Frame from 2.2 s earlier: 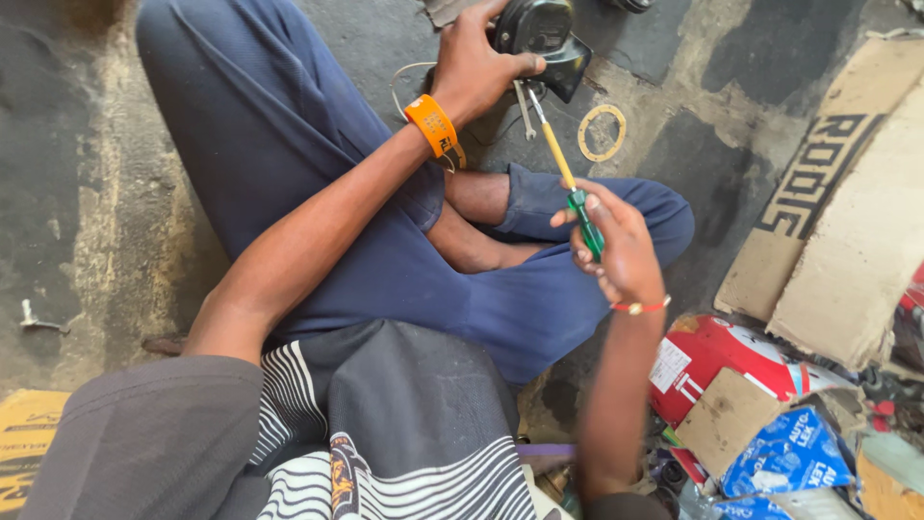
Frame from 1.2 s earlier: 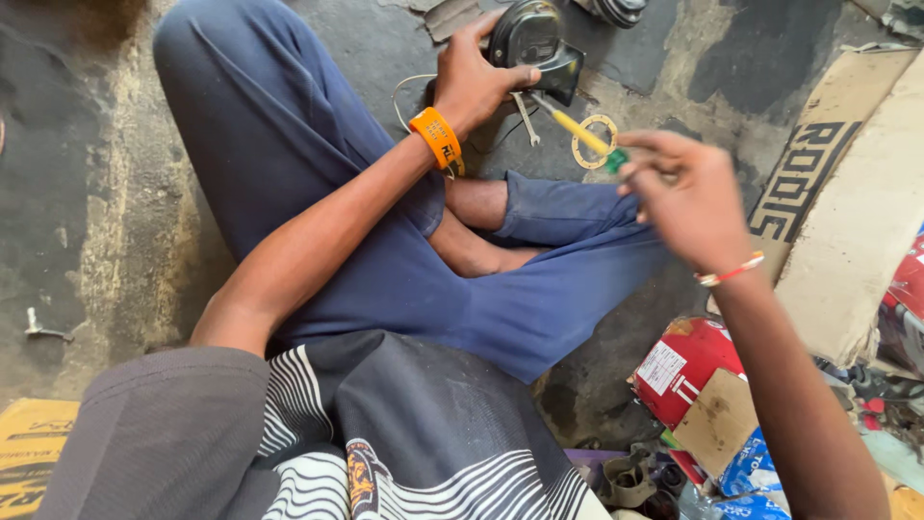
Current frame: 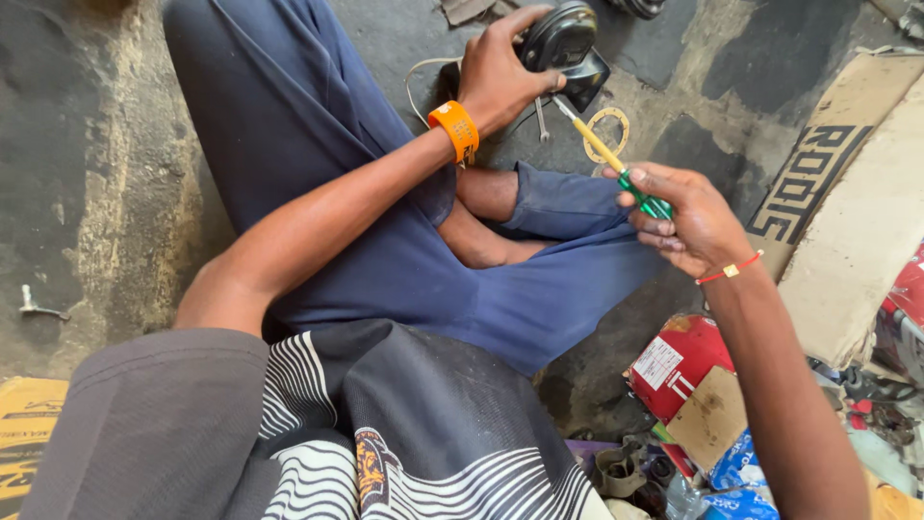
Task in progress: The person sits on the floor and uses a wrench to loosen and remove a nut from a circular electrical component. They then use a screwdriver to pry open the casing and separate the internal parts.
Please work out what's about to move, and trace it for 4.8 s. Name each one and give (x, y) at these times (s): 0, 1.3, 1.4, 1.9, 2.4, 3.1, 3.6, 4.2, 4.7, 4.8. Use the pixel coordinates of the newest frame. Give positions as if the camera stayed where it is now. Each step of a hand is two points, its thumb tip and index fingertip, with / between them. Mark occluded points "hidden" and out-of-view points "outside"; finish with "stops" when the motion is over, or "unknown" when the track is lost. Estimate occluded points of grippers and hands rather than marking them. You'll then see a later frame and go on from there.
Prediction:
black round electric horn: (563, 49) (571, 52) (569, 51) (572, 55) (574, 55) (576, 59) (573, 59) (585, 65) stops
left hand: (561, 73)/(550, 10) (566, 70)/(545, 28) (567, 71)/(547, 22) (568, 78)/(550, 24) (573, 72)/(549, 32) (573, 75)/(535, 65) (571, 78)/(549, 42) (578, 72)/(540, 70) (576, 83)/(547, 56) (575, 81)/(545, 64)
right hand: (635, 176)/(613, 169) (635, 199)/(620, 158) (638, 193)/(634, 152) (632, 187)/(616, 177) (635, 193)/(632, 158) (642, 194)/(630, 154) (638, 191)/(614, 185) (647, 193)/(633, 155) (628, 192)/(606, 191) (623, 192)/(612, 183)

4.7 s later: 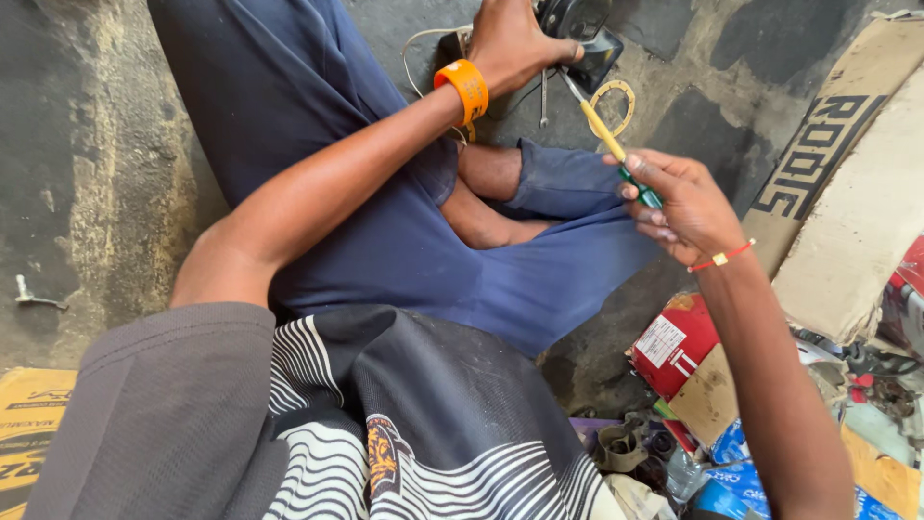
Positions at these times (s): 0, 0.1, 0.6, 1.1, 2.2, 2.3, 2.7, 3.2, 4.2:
yellow screwdriver with green handle: (611, 140) (610, 136) (621, 127) (609, 131) (614, 119) (630, 116) (615, 141) (629, 130) (632, 133)
left hand: (577, 47)/(547, 18) (577, 44)/(545, 27) (578, 38)/(546, 8) (577, 47)/(542, 32) (577, 46)/(538, 44) (576, 49)/(538, 40) (573, 48)/(537, 29) (573, 45)/(537, 22) (574, 47)/(535, 42)
right hand: (631, 163)/(608, 161) (627, 162)/(614, 153) (653, 161)/(652, 127) (625, 164)/(612, 151) (648, 154)/(642, 131) (660, 153)/(652, 124) (639, 163)/(621, 157) (661, 157)/(660, 128) (667, 158)/(655, 138)

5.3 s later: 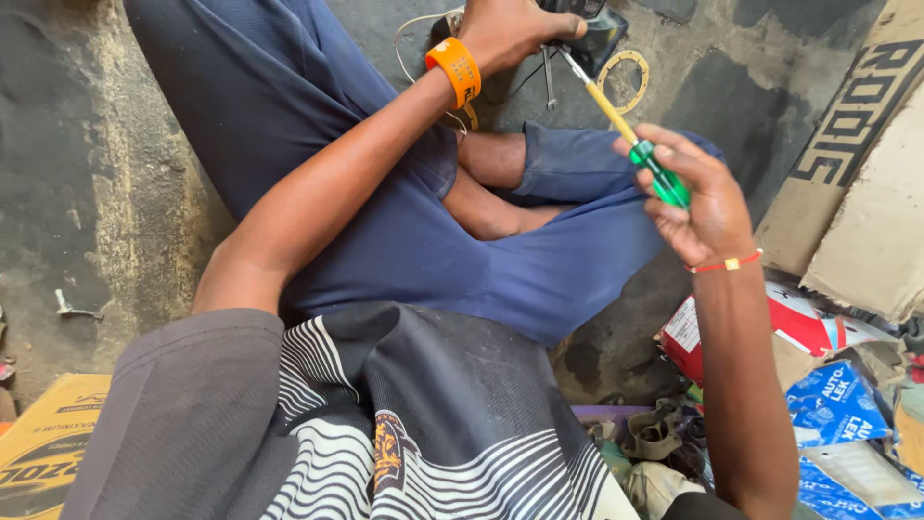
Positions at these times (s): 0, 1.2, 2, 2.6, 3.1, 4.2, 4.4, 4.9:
yellow screwdriver with green handle: (624, 127) (618, 118) (616, 123) (635, 110) (626, 111) (608, 103) (640, 111) (626, 119)
right hand: (660, 148)/(638, 130) (635, 152)/(624, 131) (641, 148)/(620, 139) (667, 143)/(669, 104) (648, 147)/(643, 124) (644, 163)/(629, 113) (668, 136)/(669, 99) (641, 152)/(630, 136)

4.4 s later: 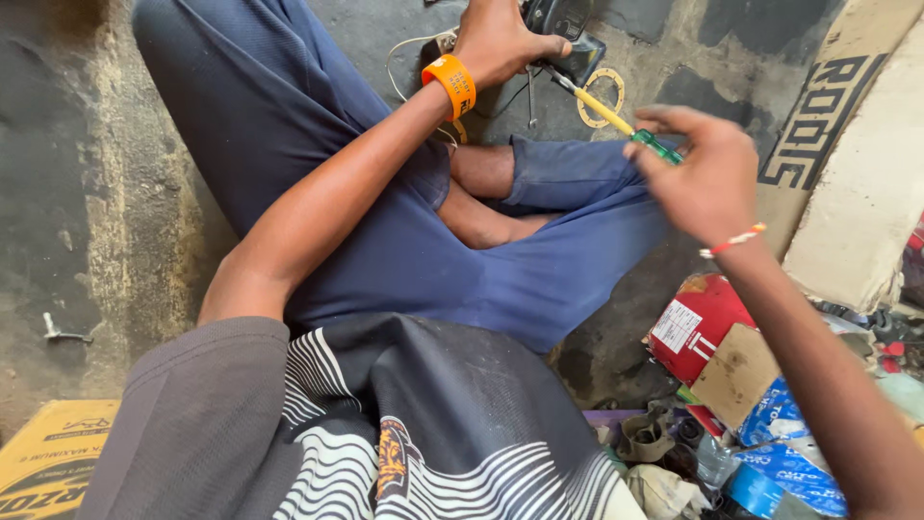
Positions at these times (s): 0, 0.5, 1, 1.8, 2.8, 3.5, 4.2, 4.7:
yellow screwdriver with green handle: (618, 123) (606, 131) (608, 128) (610, 113) (624, 119) (606, 104) (616, 117) (609, 128)
left hand: (566, 46)/(533, 41) (567, 45)/(528, 50) (569, 37)/(530, 52) (561, 35)/(533, 54) (566, 36)/(527, 56) (560, 36)/(552, 48) (565, 48)/(542, 53) (564, 28)/(538, 47)
right hand: (645, 145)/(644, 112) (621, 161)/(610, 146) (628, 162)/(631, 135) (639, 155)/(640, 119) (656, 139)/(650, 115) (647, 154)/(629, 115) (647, 155)/(639, 127) (628, 178)/(626, 145)

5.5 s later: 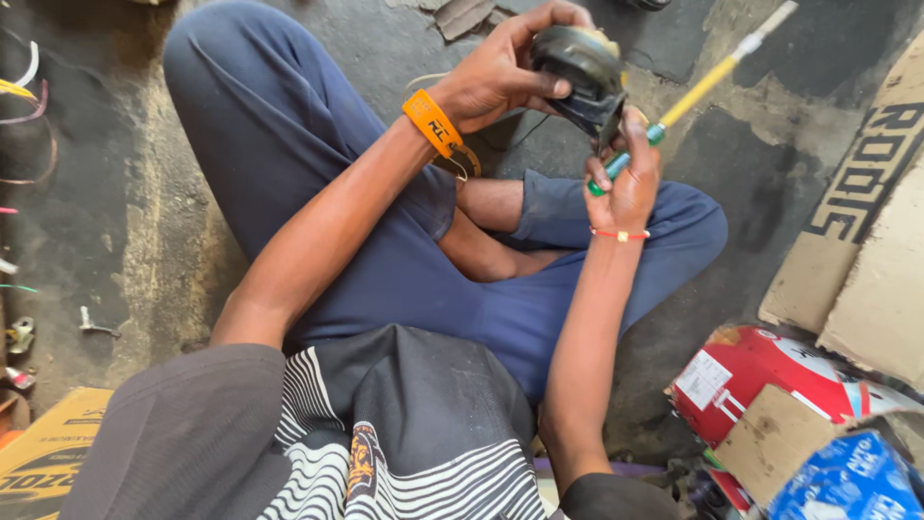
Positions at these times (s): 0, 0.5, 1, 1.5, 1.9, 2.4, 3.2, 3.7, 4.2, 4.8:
black round electric horn: (579, 75) (571, 115) (572, 104) (575, 111) (572, 127) (564, 143) (561, 136) (566, 145) (558, 134) (533, 73)
yellow screwdriver with green handle: (690, 98) (670, 134) (695, 146) (686, 138) (694, 154) (625, 150) (643, 97) (659, 92) (645, 65) (617, 150)
small silver wrench: (588, 114) (625, 101) (624, 112) (611, 104) (643, 142) (615, 142) (630, 139) (643, 133) (632, 111) (579, 31)
left hand: (563, 99)/(584, 31) (578, 129)/(593, 77) (551, 108)/(596, 63) (548, 129)/(599, 70) (557, 138)/(606, 97) (558, 156)/(600, 121) (557, 169)/(593, 136) (557, 179)/(591, 147) (574, 168)/(575, 141) (558, 95)/(549, 69)
right hand: (641, 124)/(623, 115) (636, 140)/(618, 118) (638, 140)/(631, 125) (635, 137)/(619, 117) (634, 152)/(644, 136) (636, 166)/(635, 139) (622, 152)/(619, 140) (620, 133)/(620, 138) (606, 117)/(610, 122) (623, 193)/(628, 161)

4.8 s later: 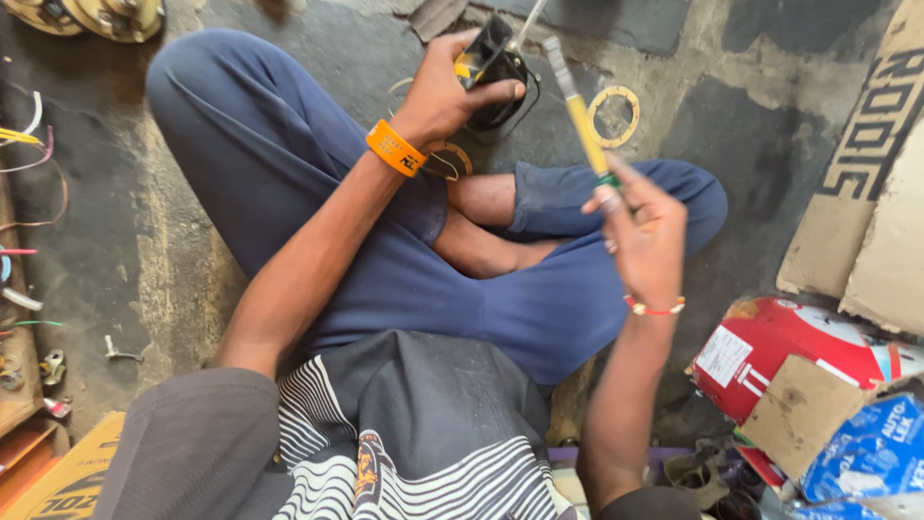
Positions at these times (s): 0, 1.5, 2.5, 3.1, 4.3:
black round electric horn: (491, 72) (505, 72) (501, 77) (506, 88) hidden
yellow screwdriver with green handle: (591, 142) (586, 156) (576, 170) (592, 181) (588, 160)
small silver wrench: (531, 20) (551, 38) hidden (560, 49) hidden
left hand: (519, 92)/(508, 64) (520, 102)/(511, 57) (511, 115)/(515, 53) (521, 123)/(520, 58) unknown
right hand: (602, 188)/(606, 151) (598, 201)/(611, 158) (593, 204)/(579, 178) (624, 214)/(612, 191) (613, 220)/(604, 169)

